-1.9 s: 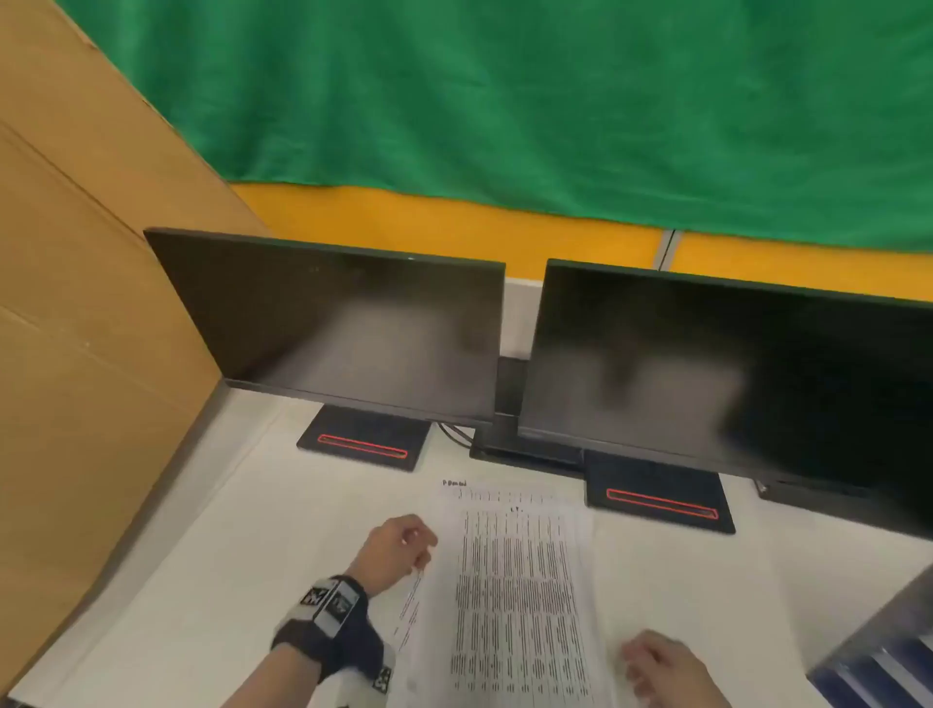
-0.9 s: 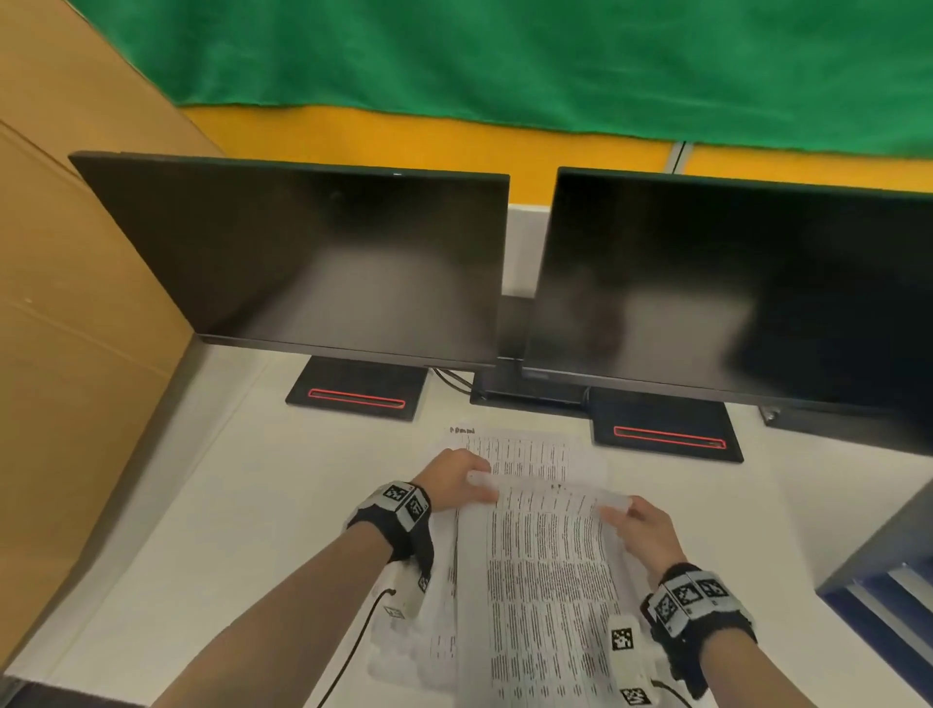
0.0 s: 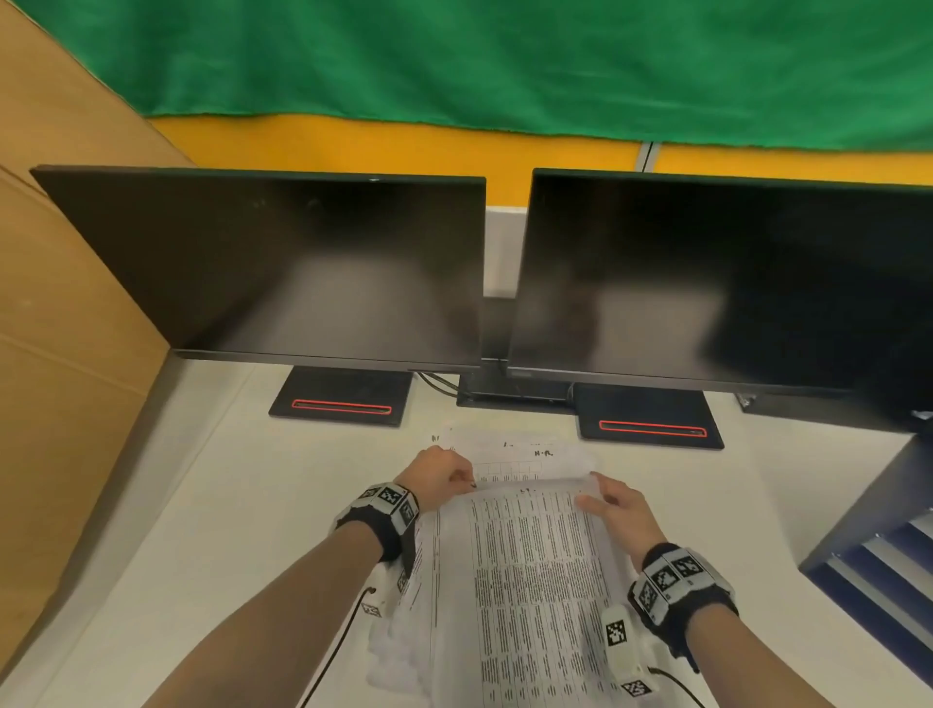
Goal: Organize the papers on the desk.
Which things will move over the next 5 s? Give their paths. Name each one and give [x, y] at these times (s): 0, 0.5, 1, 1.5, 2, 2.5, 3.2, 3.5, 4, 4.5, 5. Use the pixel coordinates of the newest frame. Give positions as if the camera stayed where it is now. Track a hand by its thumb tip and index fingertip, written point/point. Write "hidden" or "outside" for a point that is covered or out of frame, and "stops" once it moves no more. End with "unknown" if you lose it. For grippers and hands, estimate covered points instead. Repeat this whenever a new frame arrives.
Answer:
printed sheet marked I.T.: hidden hidden hidden [462, 470] [412, 358] [504, 580] hidden hidden hidden hidden hidden
left hand: [473, 480]/[466, 484] [463, 460]/[465, 445] [471, 448]/[477, 440] [457, 425]/[454, 428] [317, 254]/[328, 253] [456, 465]/[464, 468] [458, 449]/[458, 452] [468, 473]/[468, 471] [437, 445]/[442, 435] [443, 443]/[458, 435] [442, 451]/[445, 450]
right hand: [576, 496]/[580, 476] [566, 499]/[571, 498] [572, 498]/[578, 491] [576, 491]/[585, 491] [592, 503]/[580, 501] [605, 465]/[572, 489] [581, 518]/[571, 506] [575, 507]/[567, 491] [576, 505]/[565, 499] stops

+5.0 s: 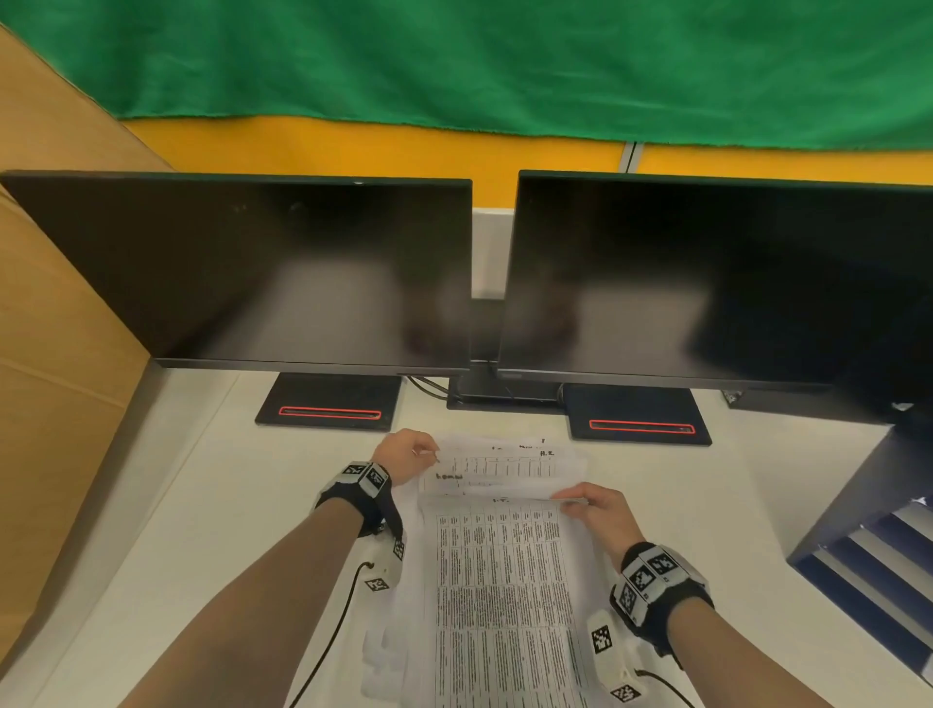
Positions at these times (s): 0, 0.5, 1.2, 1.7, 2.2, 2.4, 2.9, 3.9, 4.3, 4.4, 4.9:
loose pile of printed papers: [499, 584] [502, 581] [507, 583] [509, 588] [526, 584] [522, 585] [515, 582] [513, 584] stops
printed sheet marked I.T.: hidden hidden [488, 459] [430, 368] [482, 580] [503, 587] hidden hidden hidden hidden hidden
left hand: [434, 455]/[436, 454] [467, 461]/[471, 479] [461, 445]/[456, 444] [329, 286]/[343, 286] [448, 458]/[457, 463] [453, 471]/[463, 474] [439, 446]/[452, 444] [455, 443]/[463, 437] [462, 467]/[469, 473] [433, 445]/[450, 442] [422, 461]/[419, 451]
right hand: [564, 507]/[551, 502] [567, 498]/[558, 486] [573, 500]/[565, 493] [574, 499]/[563, 495] [578, 497]/[575, 496] [585, 477]/[561, 498] [571, 522]/[566, 513] [575, 517]/[566, 503] [566, 514]/[560, 503] stops

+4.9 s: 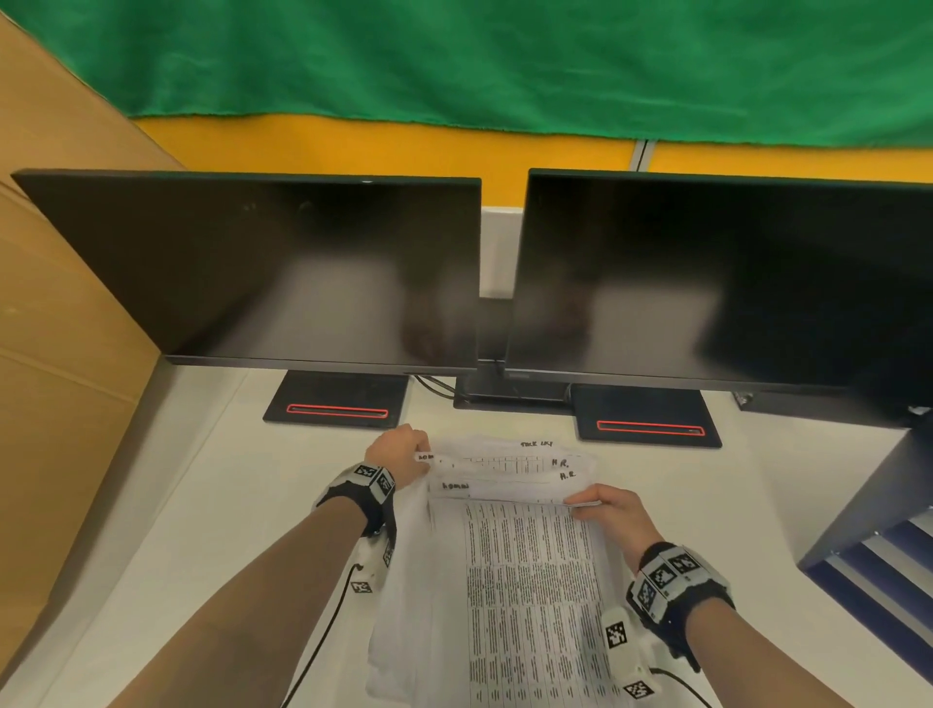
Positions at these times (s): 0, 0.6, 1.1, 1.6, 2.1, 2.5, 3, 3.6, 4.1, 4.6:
loose pile of printed papers: [513, 581] [514, 587] [519, 588] [523, 591] [519, 587] [515, 589] [520, 591] [523, 586] [520, 588] [550, 593]
printed sheet marked I.T.: hidden hidden hidden hidden hidden hidden hidden [500, 462] [434, 377] [485, 566]
left hand: [429, 460]/[425, 450] [470, 477]/[478, 483] [470, 473]/[480, 446] [463, 481]/[474, 484] [434, 463]/[438, 452] [450, 448]/[456, 449] [465, 444]/[475, 456] [464, 457]/[457, 450] [370, 307]/[375, 306] [449, 456]/[444, 445]
right hand: [574, 513]/[566, 504] [568, 516]/[559, 507] [579, 521]/[569, 511] [591, 526]/[584, 513] [584, 521]/[577, 511] [577, 519]/[566, 510] [587, 524]/[579, 512] [583, 509]/[577, 498] [581, 505]/[571, 496] [589, 504]/[573, 502]

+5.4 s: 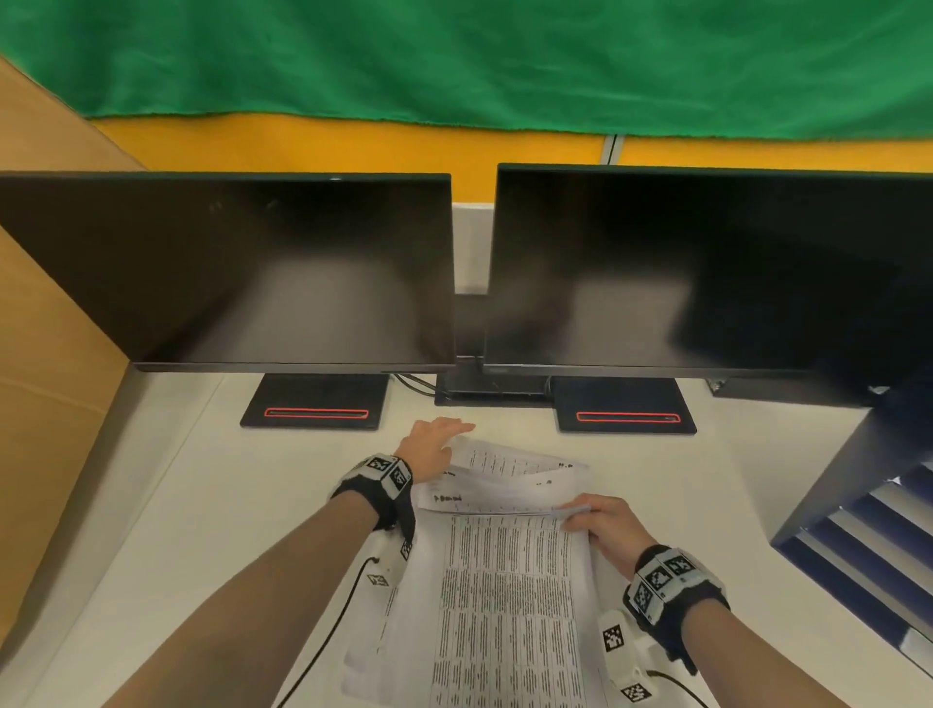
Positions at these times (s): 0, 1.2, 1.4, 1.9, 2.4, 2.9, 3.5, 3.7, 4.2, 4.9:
left hand: [445, 451]/[471, 428] [411, 472]/[425, 445] [401, 464]/[417, 446] [416, 424]/[421, 429] [427, 491]/[424, 487] [441, 450]/[448, 452] [455, 453]/[447, 453] [442, 433]/[430, 436] [434, 449]/[433, 456] [413, 460]/[411, 449]
right hand: [564, 533]/[556, 521] [569, 530]/[559, 516] [569, 527]/[557, 515] [560, 516]/[549, 504] [551, 517]/[540, 506] [557, 515]/[548, 508] [565, 514]/[554, 506] [563, 505]/[553, 496] [549, 503]/[539, 492] [544, 504]/[536, 492]

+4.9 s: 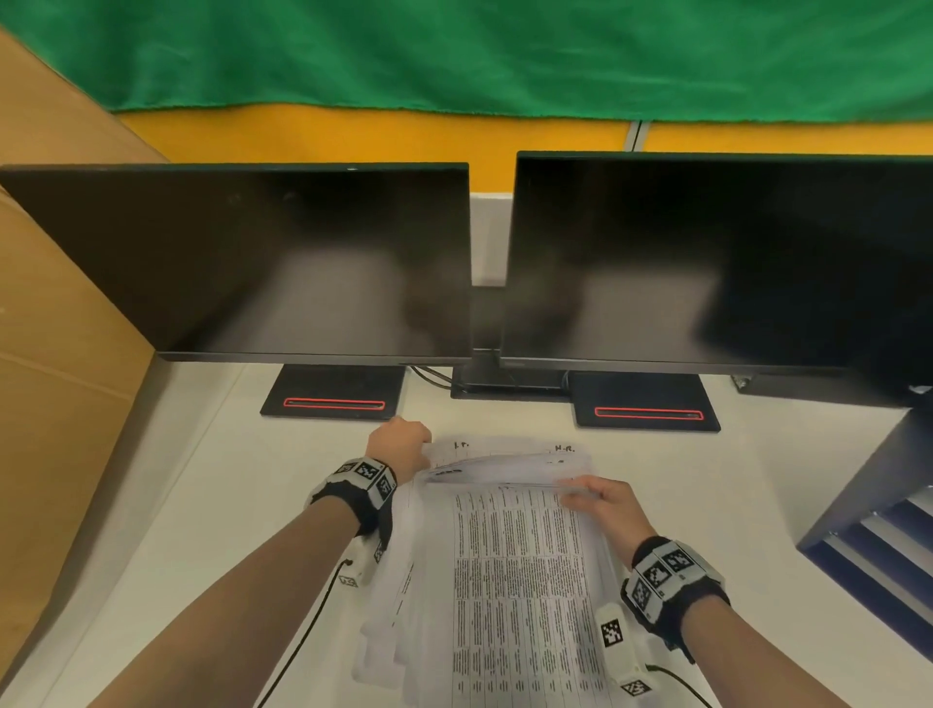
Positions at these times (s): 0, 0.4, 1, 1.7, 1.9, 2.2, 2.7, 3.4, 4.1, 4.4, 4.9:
loose pile of printed papers: [507, 572] [511, 575] [527, 613] [505, 582] [503, 582] [504, 581] [503, 575] [507, 583] [499, 580] [495, 583] [511, 572]
printed sheet marked I.T.: [474, 453] [469, 433] [447, 491] hidden hidden hidden hidden hidden hidden hidden hidden
left hand: [428, 453]/[426, 441] [421, 404]/[417, 410] [385, 374]/[382, 379] [443, 418]/[442, 439] [429, 431]/[438, 416] [451, 456]/[462, 438] [445, 415]/[448, 419] [421, 441]/[440, 448] [444, 457]/[451, 461] [435, 441]/[449, 501] [463, 458]/[461, 425]
right hand: [560, 500]/[551, 487] [559, 488]/[566, 478] [577, 492]/[566, 490] [577, 517]/[568, 500] [582, 525]/[567, 511] [583, 524]/[568, 509] [573, 506]/[560, 490] [581, 506]/[569, 493] [569, 502]/[559, 487] [566, 507]/[550, 496] [585, 512]/[569, 501]

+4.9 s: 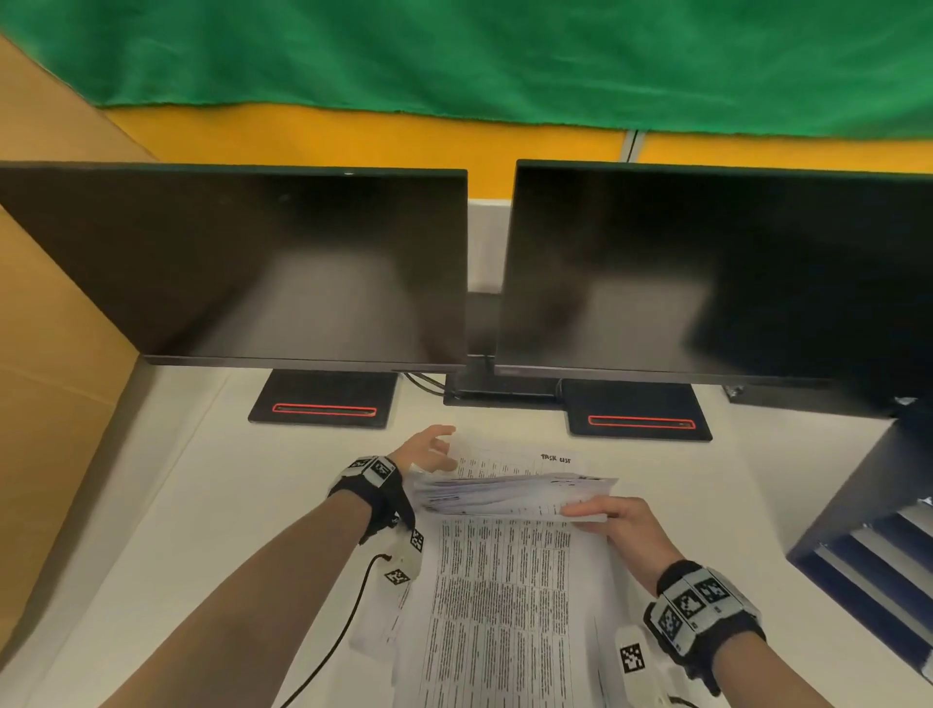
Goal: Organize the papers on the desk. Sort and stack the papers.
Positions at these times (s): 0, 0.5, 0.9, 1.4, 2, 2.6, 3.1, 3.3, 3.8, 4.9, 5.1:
loose pile of printed papers: [504, 584] [507, 585] [508, 588] [509, 587] [530, 608] [530, 608] [524, 580] [518, 586] [524, 588] stops
bundle of printed sheets marked I.T.: hidden hidden hidden hidden [523, 412] [496, 415] [328, 433] [268, 580] [241, 605] stops
left hand: [456, 466]/[454, 433] [428, 458]/[421, 459] [437, 469]/[432, 468] [435, 450]/[431, 461] [455, 387]/[443, 363] [448, 414]/[432, 396] [283, 429]/[272, 423] [218, 566]/[208, 570] [421, 480]/[441, 465] [472, 509]/[462, 507] [477, 513]/[460, 509]
right hand: [579, 523]/[563, 512] [582, 509]/[572, 497] [577, 504]/[568, 494] [578, 504]/[570, 493] [611, 356]/[603, 340] [549, 405]/[548, 387] [556, 483]/[574, 453] [574, 511]/[570, 485] [572, 494]/[573, 501] [580, 523]/[577, 520] [581, 519]/[580, 518]

